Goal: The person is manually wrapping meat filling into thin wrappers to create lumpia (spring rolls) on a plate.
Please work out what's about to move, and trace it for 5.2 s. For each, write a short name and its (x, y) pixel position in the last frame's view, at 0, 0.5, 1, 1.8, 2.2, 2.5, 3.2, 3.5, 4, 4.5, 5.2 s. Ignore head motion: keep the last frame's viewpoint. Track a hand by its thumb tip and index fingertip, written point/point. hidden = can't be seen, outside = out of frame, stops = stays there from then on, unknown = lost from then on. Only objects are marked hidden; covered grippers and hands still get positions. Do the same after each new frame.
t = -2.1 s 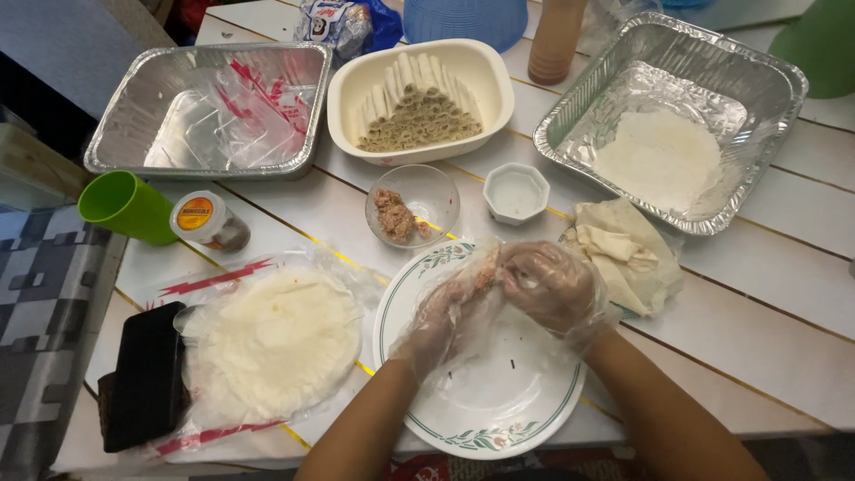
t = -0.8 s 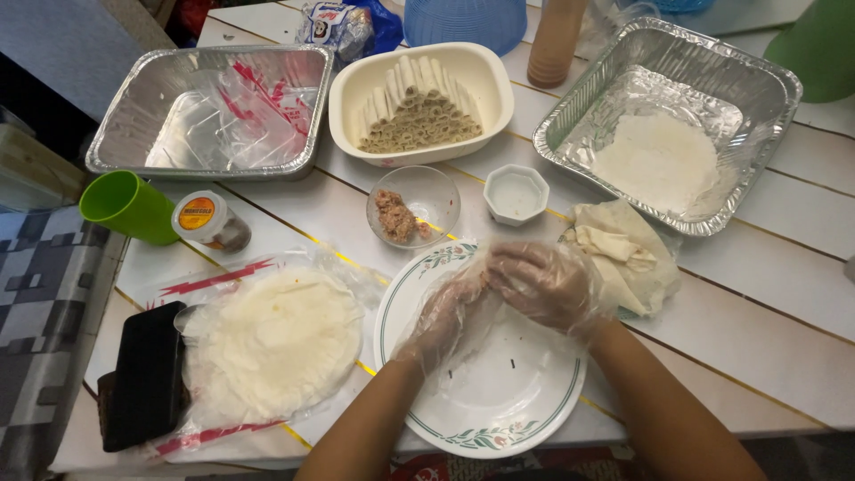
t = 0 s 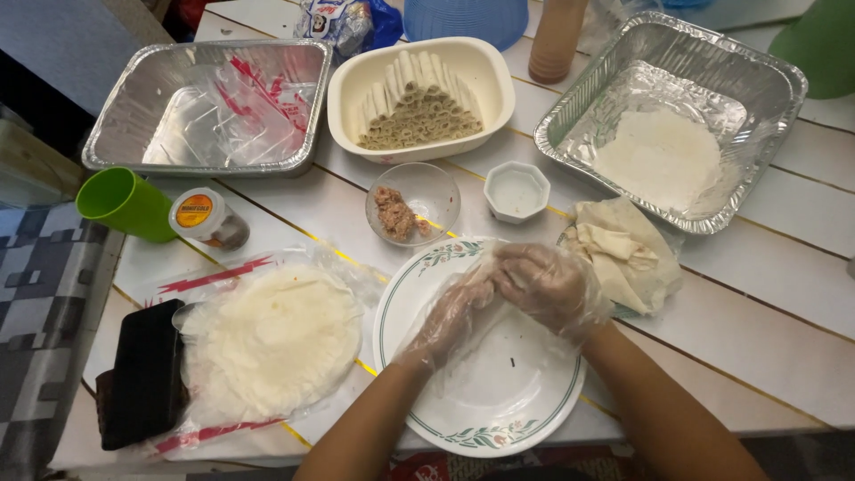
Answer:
left hand: (482, 288)/(497, 283) (484, 281)/(491, 273) (485, 271)/(483, 265) (468, 286)/(489, 277) (463, 278)/(496, 279) (452, 287)/(462, 282) (463, 275)/(475, 284) (488, 274)/(493, 261) (469, 286)/(463, 280) (482, 279)/(477, 271) (469, 270)/(470, 263)
right hand: (492, 270)/(502, 266) (505, 257)/(504, 258) (496, 259)/(509, 251) (514, 242)/(518, 251) (523, 234)/(528, 240) (517, 234)/(522, 239) (479, 282)/(477, 273) (485, 279)/(486, 272) (501, 272)/(502, 258) (496, 267)/(503, 257) (488, 280)/(486, 255)

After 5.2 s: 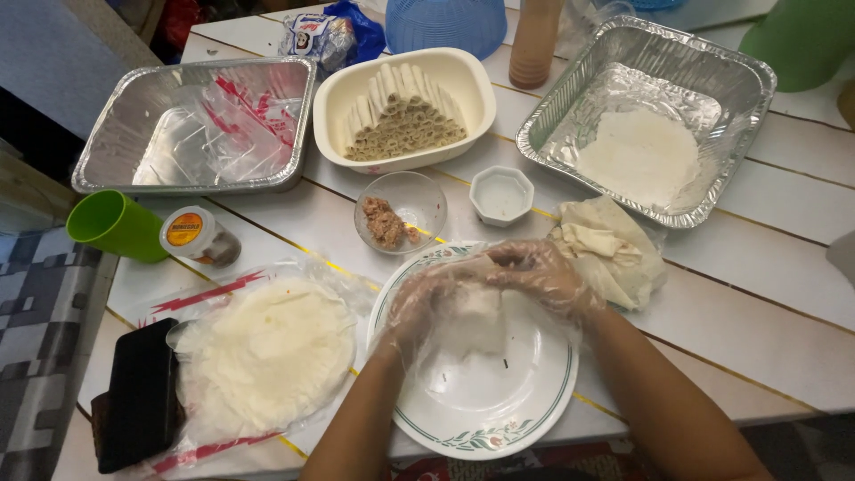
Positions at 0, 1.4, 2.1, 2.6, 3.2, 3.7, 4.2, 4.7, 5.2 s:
torn lumpia wrapper: (473, 310) (450, 285) (468, 277) (481, 286) (474, 279) (474, 277) (466, 283) (466, 284) (469, 293)
left hand: (459, 271)/(461, 265) (405, 276)/(432, 243) (414, 271)/(452, 254) (467, 284)/(466, 274) (453, 275)/(455, 268) (491, 292)/(455, 257) (463, 290)/(441, 245) (469, 292)/(452, 241) (477, 291)/(454, 237)
right hand: (478, 281)/(476, 257) (491, 261)/(468, 253) (502, 257)/(495, 254) (498, 271)/(489, 269) (479, 271)/(492, 256) (479, 267)/(482, 267) (482, 265)/(482, 274) (474, 271)/(476, 276) (488, 263)/(485, 268)

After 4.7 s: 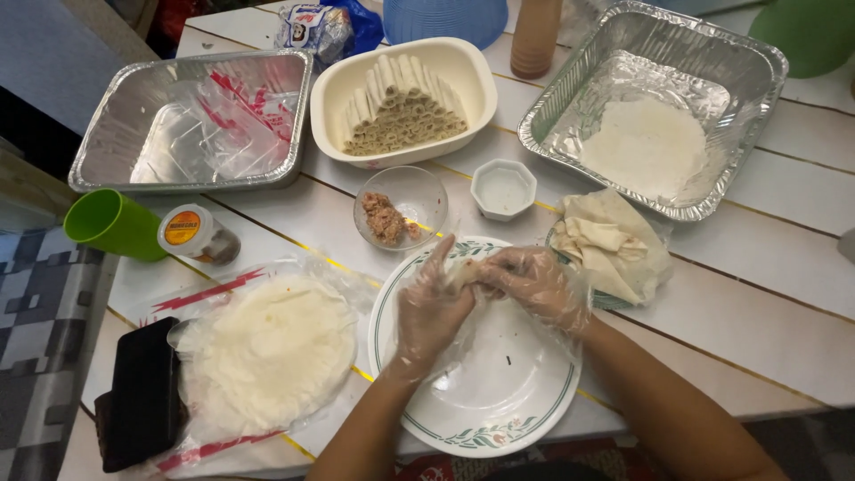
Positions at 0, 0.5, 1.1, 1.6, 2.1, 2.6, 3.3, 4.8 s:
torn lumpia wrapper: (464, 281) (467, 290) (488, 282) (468, 268) (575, 229) hidden hidden hidden
pile of crumpled wrapper scraps: (613, 244) (613, 244) (613, 244) (613, 244) (613, 244) (583, 229) (637, 210) (592, 240)
clear plastic bag with red print: (240, 115) (240, 115) (240, 115) (240, 115) (240, 115) (240, 115) (240, 115) (213, 122)
left hand: (466, 289)/(449, 237) (475, 288)/(451, 233) (457, 291)/(461, 239) (444, 266)/(448, 247) (410, 257)/(426, 228) (405, 257)/(422, 224) (385, 254)/(405, 223) (266, 125)/(249, 118)
right hand: (471, 267)/(474, 273) (486, 259)/(483, 264) (523, 281)/(510, 291) (470, 297)/(471, 268) (566, 217)/(552, 213) (562, 265)/(568, 207) (613, 234)/(633, 207) (572, 242)/(572, 224)

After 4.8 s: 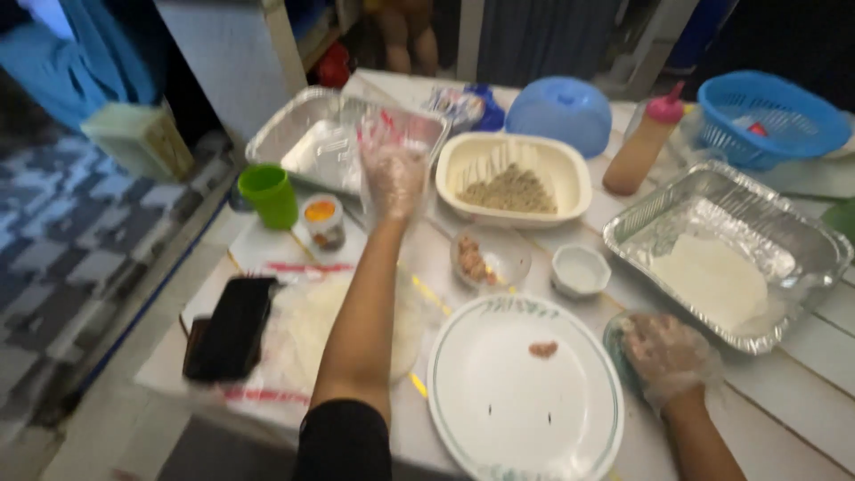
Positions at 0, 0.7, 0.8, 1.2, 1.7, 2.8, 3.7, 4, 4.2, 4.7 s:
pile of crumpled wrapper scraps: (649, 345) (661, 355) (661, 355) (661, 355) (661, 355) (646, 351) outside outside outside outside
clear plastic bag with red print: (387, 144) (385, 148) (400, 222) (389, 398) (420, 383) (400, 399) outside outside outside outside
left hand: (419, 159)/(409, 150) (316, 188)/(320, 154) (314, 247)/(332, 213) (380, 382)/(330, 307) (371, 402)/(390, 380) (377, 387)/(407, 357) (420, 373)/(417, 302) outside/(808, 422) outside (392, 367)/(382, 340)
right hand: (630, 340)/(633, 324) (624, 327)/(697, 277) (554, 328)/(620, 256) (430, 344)/(424, 335) (462, 333)/(443, 340) (639, 359)/(640, 331) (538, 470)/(497, 420) outside (800, 448)/(805, 426) (833, 442)/(848, 448)

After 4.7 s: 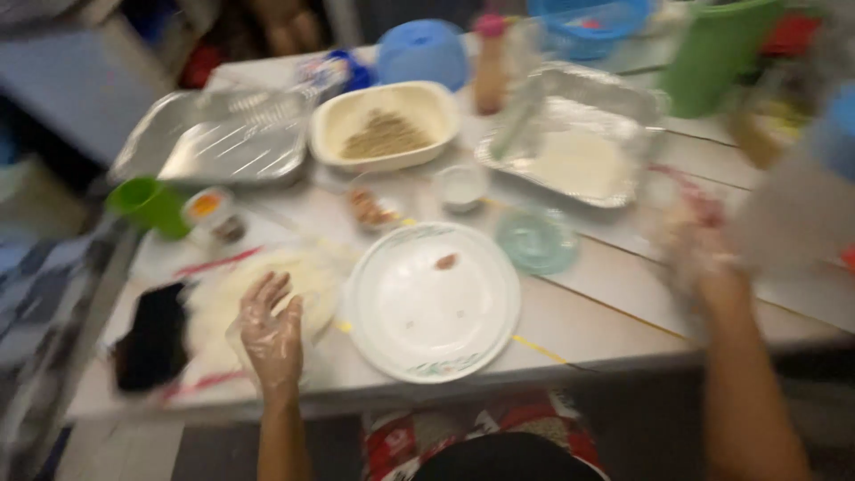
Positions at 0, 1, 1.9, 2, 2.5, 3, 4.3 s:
pile of crumpled wrapper scraps: (681, 240) hidden hidden hidden hidden (631, 244) (631, 244)
clear plastic bag with red print: (684, 220) hidden hidden hidden hidden (604, 242) (604, 242)
stack of round lumpia wrappers: (261, 307) (268, 314) (293, 331) (307, 332) (349, 301) (370, 311) (384, 304)
left hand: (298, 301)/(281, 281) (228, 372)/(225, 367) (252, 349)/(272, 318) (269, 348)/(285, 321) (324, 348)/(323, 336) (313, 303)/(330, 293) (363, 345)/(370, 335)
right hand: (673, 251)/(685, 252) (305, 328)/(306, 320) (324, 278)/(321, 261) (329, 261)/(329, 263) (351, 261)/(354, 231) (405, 284)/(399, 268) (446, 343)/(438, 336)

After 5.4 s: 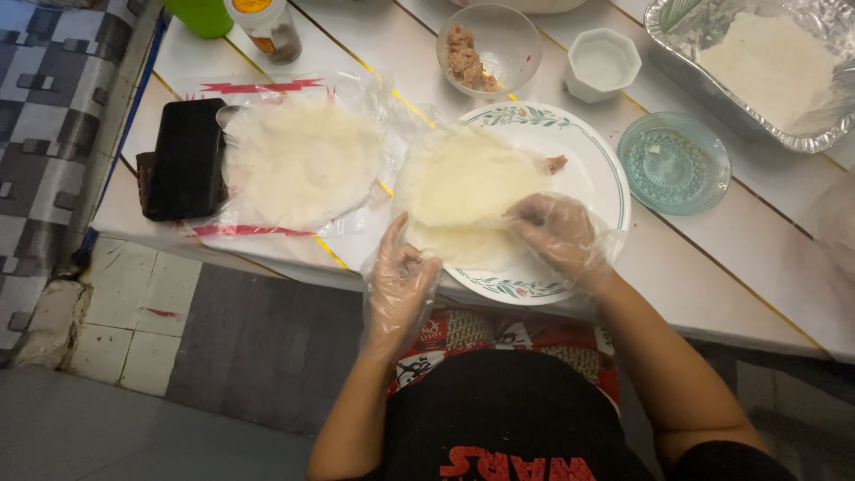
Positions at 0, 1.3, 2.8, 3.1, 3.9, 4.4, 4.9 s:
single thin lumpia wrapper: (470, 180) (478, 86) (515, 222) (514, 228) (511, 232) (485, 210) (482, 230)
left hand: (435, 260)/(397, 217) (512, 259)/(483, 196) (438, 221)/(452, 198) (464, 242)/(473, 223) (467, 236)/(470, 221) (467, 235)/(460, 210) (470, 240)/(464, 239)
right hand: (501, 226)/(505, 216) (614, 77)/(559, 76) (568, 202)/(583, 129) (546, 211)/(539, 151) (543, 239)/(520, 169) (486, 244)/(475, 207) (479, 248)/(484, 217)

